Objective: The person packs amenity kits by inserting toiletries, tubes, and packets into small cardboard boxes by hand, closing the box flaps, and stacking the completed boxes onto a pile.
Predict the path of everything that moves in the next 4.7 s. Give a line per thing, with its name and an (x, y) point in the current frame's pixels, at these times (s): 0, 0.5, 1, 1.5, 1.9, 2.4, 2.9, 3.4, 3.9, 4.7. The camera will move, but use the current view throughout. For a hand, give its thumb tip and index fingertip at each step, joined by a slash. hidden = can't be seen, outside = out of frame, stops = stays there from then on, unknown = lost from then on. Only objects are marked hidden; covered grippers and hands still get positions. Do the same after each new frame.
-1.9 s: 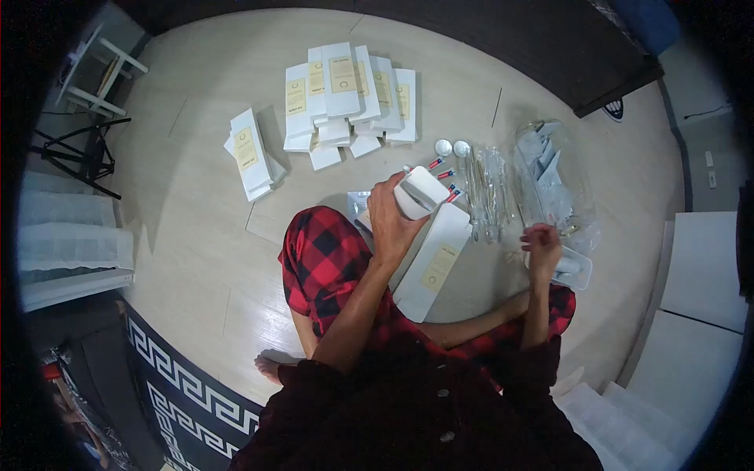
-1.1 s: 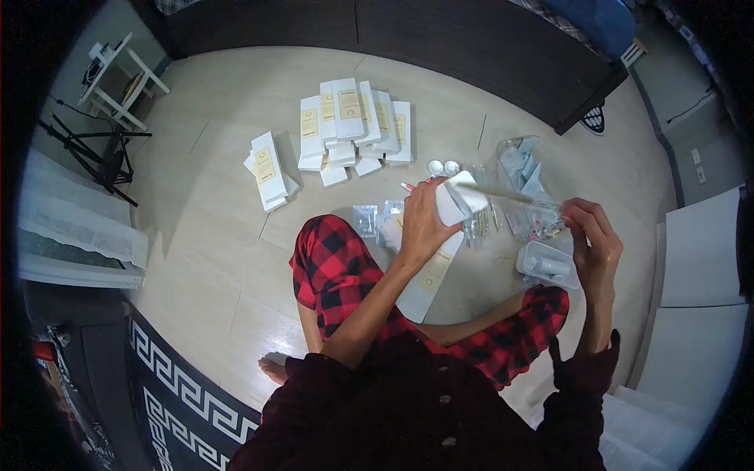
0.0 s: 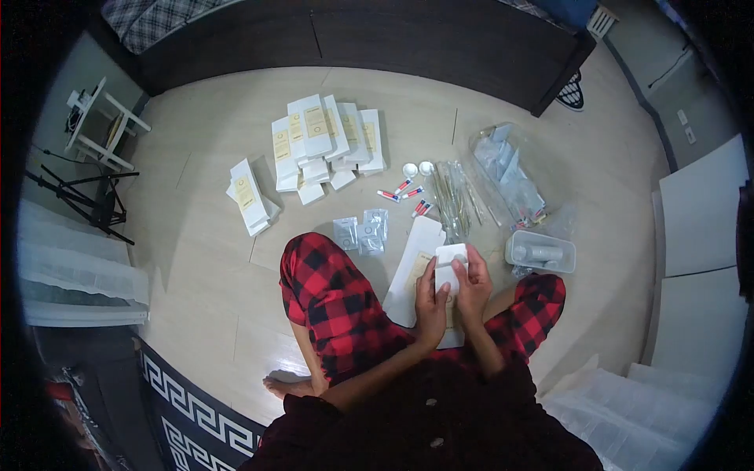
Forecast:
white carton with yellow label: (450, 288) (445, 310) (454, 312) (463, 316) (462, 322) (461, 315) (254, 187) (240, 183) stops
white carton with yellow label: (412, 271) (412, 271) (412, 271) (412, 271) (412, 271) (412, 271) (412, 271) (412, 271) (410, 272) (451, 269)
left hand: (448, 284)/(430, 258) (433, 275)/(436, 273) (429, 279)/(458, 276) (444, 289)/(490, 305) (447, 291)/(485, 312) (466, 311)/(456, 285) (253, 200)/(259, 195) (237, 187)/(226, 191) (373, 232)/(352, 205) (449, 288)/(462, 266)
right hand: (458, 262)/(467, 247) (457, 276)/(456, 270) (468, 281)/(464, 278) (481, 273)/(472, 267) (476, 294)/(470, 279) (474, 281)/(473, 270) (387, 265)/(383, 251) (418, 268)/(432, 234) (421, 268)/(435, 231) (457, 257)/(458, 238)

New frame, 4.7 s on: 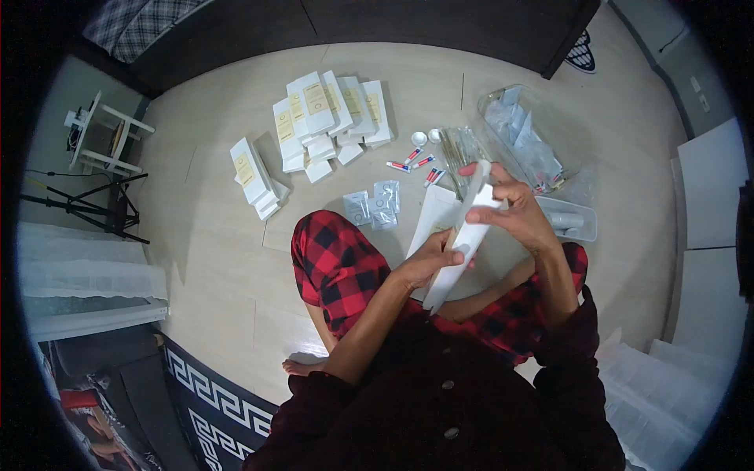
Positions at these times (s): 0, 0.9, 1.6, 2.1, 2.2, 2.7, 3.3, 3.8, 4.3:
white carton with yellow label: (462, 239) (401, 188) (450, 252) (471, 254) (469, 269) (473, 266) (479, 261) (470, 261) (473, 261)
left hand: (462, 260)/(477, 235) (380, 171)/(401, 178) (424, 193)/(445, 198) (465, 231)/(461, 201) (468, 240)/(467, 212) (495, 263)/(477, 226) (497, 267)/(468, 225) (490, 265)/(461, 224) (480, 244)/(450, 202)
right hand: (468, 225)/(469, 205) (444, 239)/(440, 231) (448, 242)/(473, 207) (488, 231)/(497, 209) (490, 241)/(492, 227) (496, 238)/(491, 225) (485, 240)/(481, 230) (476, 242)/(473, 228) (504, 226)/(508, 213)

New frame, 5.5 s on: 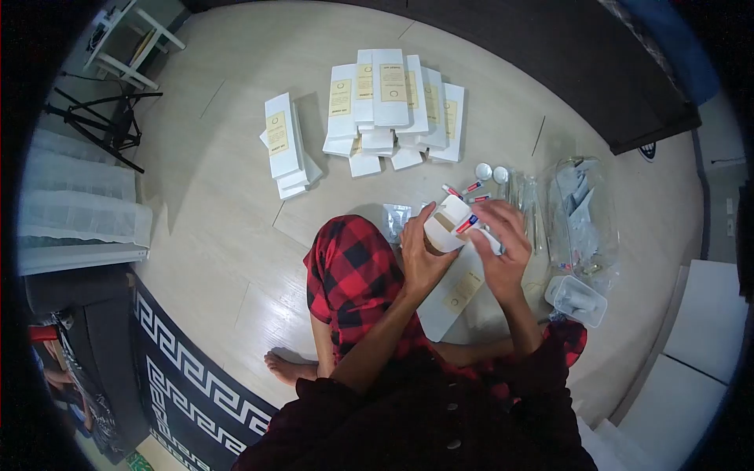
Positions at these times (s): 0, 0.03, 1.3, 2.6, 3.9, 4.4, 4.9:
white carton with yellow label: (445, 227) (446, 227) (446, 237) (520, 341) (469, 343) (441, 323) (463, 295)
toothbrush in clear wrapper: (536, 218) (536, 218) (537, 219) (532, 292) hidden hidden hidden
silver sachet: (434, 219) (434, 219) (434, 219) (434, 219) (434, 219) (421, 222) (529, 313)
left hand: (457, 248)/(432, 204) (455, 248)/(431, 205) (458, 255)/(433, 213) (528, 348)/(513, 300) (466, 354)/(489, 324) (439, 327)/(456, 297) (459, 333)/(465, 282)
right hand: (474, 229)/(478, 212) (486, 213)/(489, 196) (536, 244)/(542, 242) (536, 328)/(560, 307) (488, 261)/(499, 227) (413, 240)/(417, 219) (571, 329)/(576, 324)

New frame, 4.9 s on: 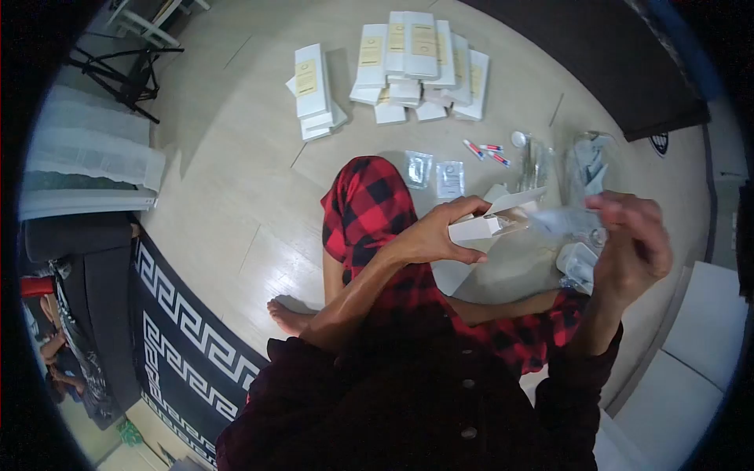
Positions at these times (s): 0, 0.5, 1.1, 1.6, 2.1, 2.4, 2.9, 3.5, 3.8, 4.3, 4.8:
white carton with yellow label: (489, 224) (521, 249) (497, 297) (497, 306) (507, 317) (507, 317) (505, 317) (514, 252) (348, 88) (299, 73) (306, 76)
white carton with yellow label: (459, 261) (459, 261) (459, 261) (459, 261) (459, 261) (459, 261) (459, 261) (459, 261) (459, 261) (459, 261) (522, 243)
silver sachet: (563, 220) (562, 239) (515, 256) hidden hidden hidden hidden hidden hidden hidden hidden
left hand: (484, 263)/(491, 214) (497, 319)/(524, 273) (498, 246)/(519, 258) (518, 265)/(527, 262) (522, 274)/(534, 287) (516, 277)/(531, 301) (520, 283)/(527, 274) (497, 279)/(497, 257) (345, 112)/(337, 103) (303, 89)/(294, 75) (484, 257)/(470, 202)
right hand: (609, 221)/(615, 204) (573, 244)/(577, 223) (519, 274)/(531, 262) (530, 278)/(534, 264) (538, 295)/(537, 288) (536, 293)/(534, 284) (526, 303)/(531, 287) (555, 225)/(562, 211) (549, 165)/(559, 148) (491, 221)/(510, 199) (492, 222)/(510, 201)

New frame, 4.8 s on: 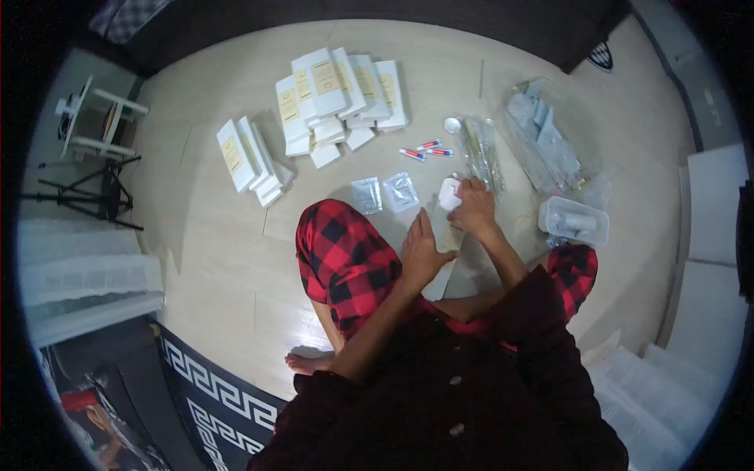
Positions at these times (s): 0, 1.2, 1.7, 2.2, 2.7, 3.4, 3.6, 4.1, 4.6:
white carton with yellow label: (445, 235) (496, 220) (500, 227) (500, 230) (461, 201) (490, 264) (489, 263) (499, 272) (504, 271)
left hand: (454, 252)/(420, 207) (495, 246)/(473, 190) (492, 249)/(475, 204) (514, 242)/(487, 209) (443, 178)/(454, 185) (469, 220)/(466, 208) (481, 243)/(469, 219) (508, 270)/(495, 227) (518, 284)/(488, 231)
right hand: (452, 216)/(461, 189) (543, 220)/(575, 198) (511, 227)/(513, 206) (516, 217)/(512, 210) (483, 243)/(479, 231) (500, 250)/(512, 221) (494, 242)/(509, 216) (519, 244)/(523, 232) (514, 251)/(512, 243)

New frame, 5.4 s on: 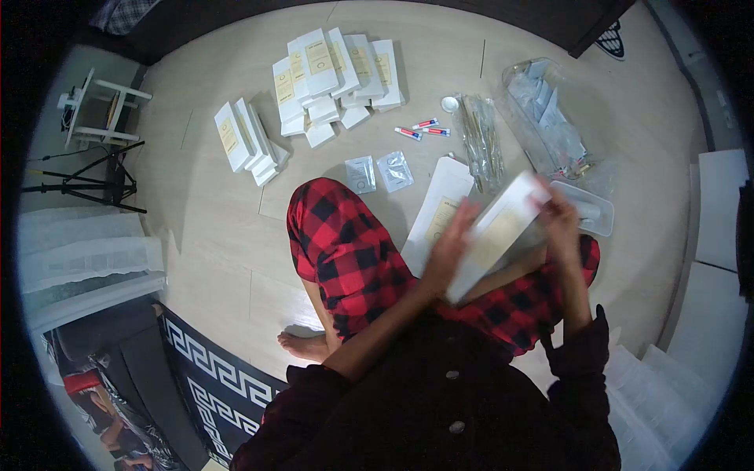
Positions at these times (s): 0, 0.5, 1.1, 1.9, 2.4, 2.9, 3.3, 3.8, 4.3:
white carton with yellow label: (495, 238) (388, 167) (400, 151) (372, 151) (338, 167) (392, 153) (418, 195) (402, 198) (420, 194)
small red and white toothpaste tube: (425, 124) (421, 119) (409, 107) hidden hidden hidden hidden hidden hidden
round white soap: (449, 104) (449, 104) (449, 104) (421, 86) hidden hidden hidden hidden hidden
silver sachet: (395, 171) hidden hidden hidden (395, 166) (409, 137) hidden hidden hidden
left hand: (475, 245)/(456, 199) (410, 171)/(371, 145) (414, 168)/(376, 136) (391, 161)/(346, 140) (366, 161)/(317, 155) (404, 169)/(360, 139) (445, 200)/(386, 169) (430, 208)/(373, 180) (441, 211)/(393, 176)
right hand: (532, 202)/(531, 184) (419, 130)/(412, 115) (419, 115)/(428, 90) (414, 90)/(412, 76) (385, 166)/(385, 145) (416, 132)/(420, 121) (455, 199)/(443, 183) (489, 167)/(499, 168) (500, 169)/(505, 161)

